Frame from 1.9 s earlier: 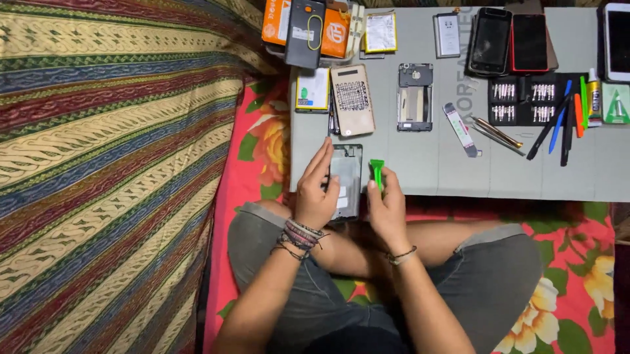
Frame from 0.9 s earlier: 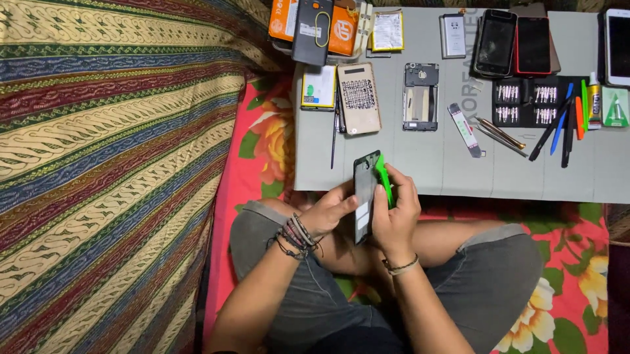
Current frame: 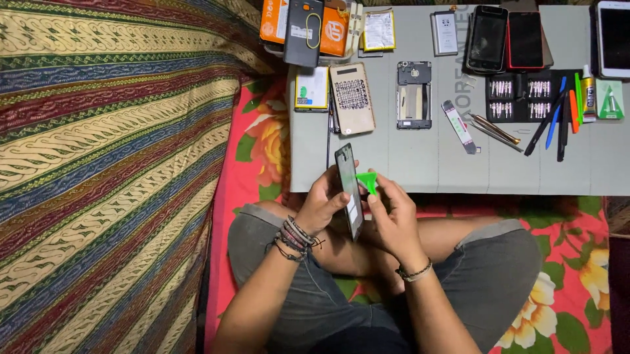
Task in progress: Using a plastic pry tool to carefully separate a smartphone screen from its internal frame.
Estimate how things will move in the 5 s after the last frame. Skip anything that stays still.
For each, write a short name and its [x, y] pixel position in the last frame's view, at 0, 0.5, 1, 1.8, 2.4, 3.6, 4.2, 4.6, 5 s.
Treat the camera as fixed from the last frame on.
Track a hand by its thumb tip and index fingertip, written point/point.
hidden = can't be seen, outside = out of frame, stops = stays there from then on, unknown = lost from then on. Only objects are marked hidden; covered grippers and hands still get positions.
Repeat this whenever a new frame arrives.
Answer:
green plastic pry tool with wide triangular end: [371, 190] [373, 190] [373, 183] [367, 193] [364, 192] [375, 180] [380, 177] [381, 177] [389, 176]
left hand: [350, 199]/[354, 165] [355, 202]/[356, 168] [360, 200]/[358, 166] [352, 185]/[352, 159] [347, 180]/[347, 155] [348, 187]/[355, 166] [333, 177]/[353, 180] [327, 177]/[344, 189] [325, 173]/[347, 188]
right hand: [369, 196]/[369, 170] [371, 193]/[361, 182] [372, 187]/[364, 176] [366, 198]/[357, 185] [363, 196]/[354, 186] [378, 183]/[363, 182] [380, 184]/[371, 173] [381, 186]/[372, 175] [390, 184]/[381, 173]

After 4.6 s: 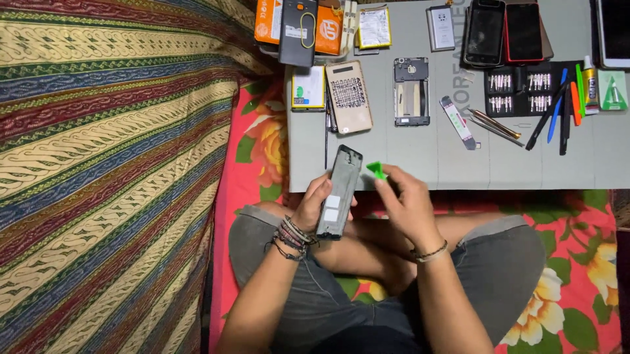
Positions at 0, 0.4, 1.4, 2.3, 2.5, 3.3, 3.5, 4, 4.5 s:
green plastic pry tool with wide triangular end: [381, 176] [390, 174] [396, 173] [398, 175] [399, 186] [391, 192] [389, 191] [393, 186] [384, 196]
left hand: [328, 177]/[345, 188] [326, 173]/[348, 187] [323, 162]/[342, 190] [330, 173]/[353, 182] [326, 168]/[349, 168] [339, 184]/[347, 157] [339, 186]/[345, 157] [347, 191]/[356, 183] [337, 181]/[350, 174]
right hand: [382, 185]/[373, 174] [391, 182]/[381, 172] [396, 183]/[391, 166] [392, 184]/[394, 173] [404, 178]/[413, 171] [390, 188]/[418, 173] [387, 190]/[401, 178] [390, 182]/[404, 183] [379, 195]/[381, 195]

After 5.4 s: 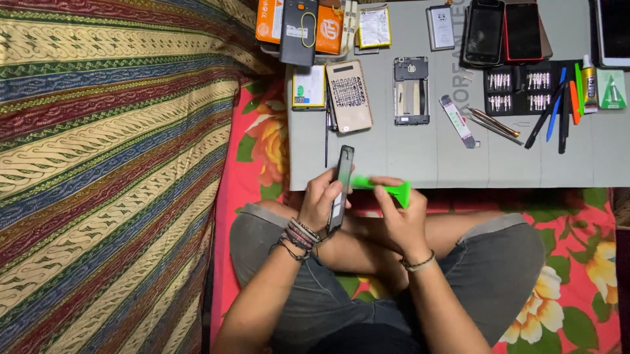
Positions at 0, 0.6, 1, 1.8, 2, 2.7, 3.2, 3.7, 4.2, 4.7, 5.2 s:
smartphone screen with grey metal frame: [341, 190] [344, 191] [345, 192] [347, 196] [344, 191] [356, 189] stops
green plastic pry tool with wide triangular end: [382, 188] [396, 185] [394, 188] [386, 189] [380, 189] [389, 176] [387, 179] [385, 177] [382, 181] [387, 184] [382, 182]
left hand: [340, 181]/[351, 182] [340, 181]/[353, 183] [341, 184]/[356, 170] [351, 187]/[356, 166] [343, 180]/[352, 164] [350, 181]/[345, 195] [355, 173]/[343, 187] [363, 175]/[353, 143] [359, 172]/[354, 141] stops
right hand: [378, 189]/[374, 184] [389, 185]/[384, 181] [387, 187]/[382, 184] [381, 188]/[377, 185] [374, 189]/[370, 186] [386, 175]/[380, 171] [385, 179]/[382, 175] [382, 178]/[379, 174] [377, 181]/[372, 176] stops

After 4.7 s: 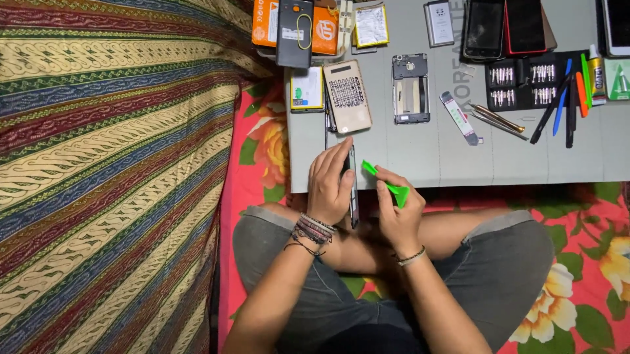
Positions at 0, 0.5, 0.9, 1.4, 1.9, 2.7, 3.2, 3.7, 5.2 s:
green plastic pry tool with wide triangular end: [386, 183] [381, 181] [380, 182] [383, 181] [383, 181] [385, 182] [380, 181] [380, 174] [378, 168]
right hand: [379, 181]/[375, 176] [378, 182]/[372, 178] [377, 183]/[373, 177] [380, 182]/[376, 175] [381, 181]/[376, 175] [382, 183]/[379, 176] [377, 182]/[374, 175] [377, 176]/[373, 169] [374, 169]/[370, 163]

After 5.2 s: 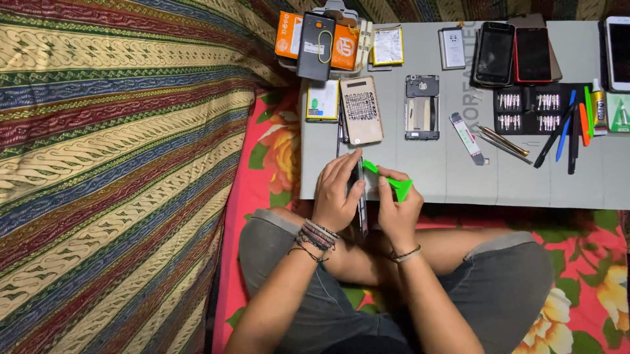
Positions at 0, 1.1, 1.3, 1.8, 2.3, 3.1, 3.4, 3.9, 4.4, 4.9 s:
green plastic pry tool with wide triangular end: [387, 178] [392, 197] [395, 199] [392, 205] [392, 203] [392, 183] [391, 181] [390, 173] [391, 169] [384, 174]
right hand: [383, 178]/[380, 172] [389, 199]/[385, 192] [392, 200]/[389, 194] [388, 210]/[386, 204] [385, 205]/[384, 199] [390, 186]/[388, 179] [387, 183]/[385, 177] [388, 175]/[385, 169] [387, 169]/[385, 163] [381, 173]/[380, 167]

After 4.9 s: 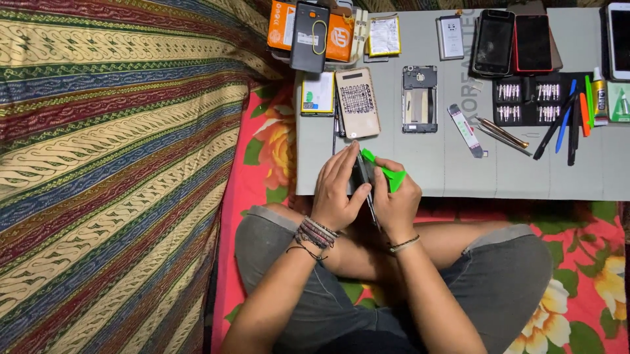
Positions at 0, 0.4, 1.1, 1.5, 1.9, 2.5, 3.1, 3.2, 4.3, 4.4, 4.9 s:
green plastic pry tool with wide triangular end: [382, 169] [387, 172] [392, 180] [395, 190] [399, 196] [400, 200] [399, 203] [401, 201] [397, 195] [398, 193] [390, 187]
right hand: [379, 168]/[377, 161] [385, 171]/[382, 165] [388, 180]/[384, 174] [392, 190]/[388, 185] [395, 196]/[393, 190] [395, 202]/[394, 196] [395, 203]/[394, 199] [396, 201]/[394, 197] [394, 197]/[392, 191] [395, 192]/[393, 187] [387, 188]/[386, 182]

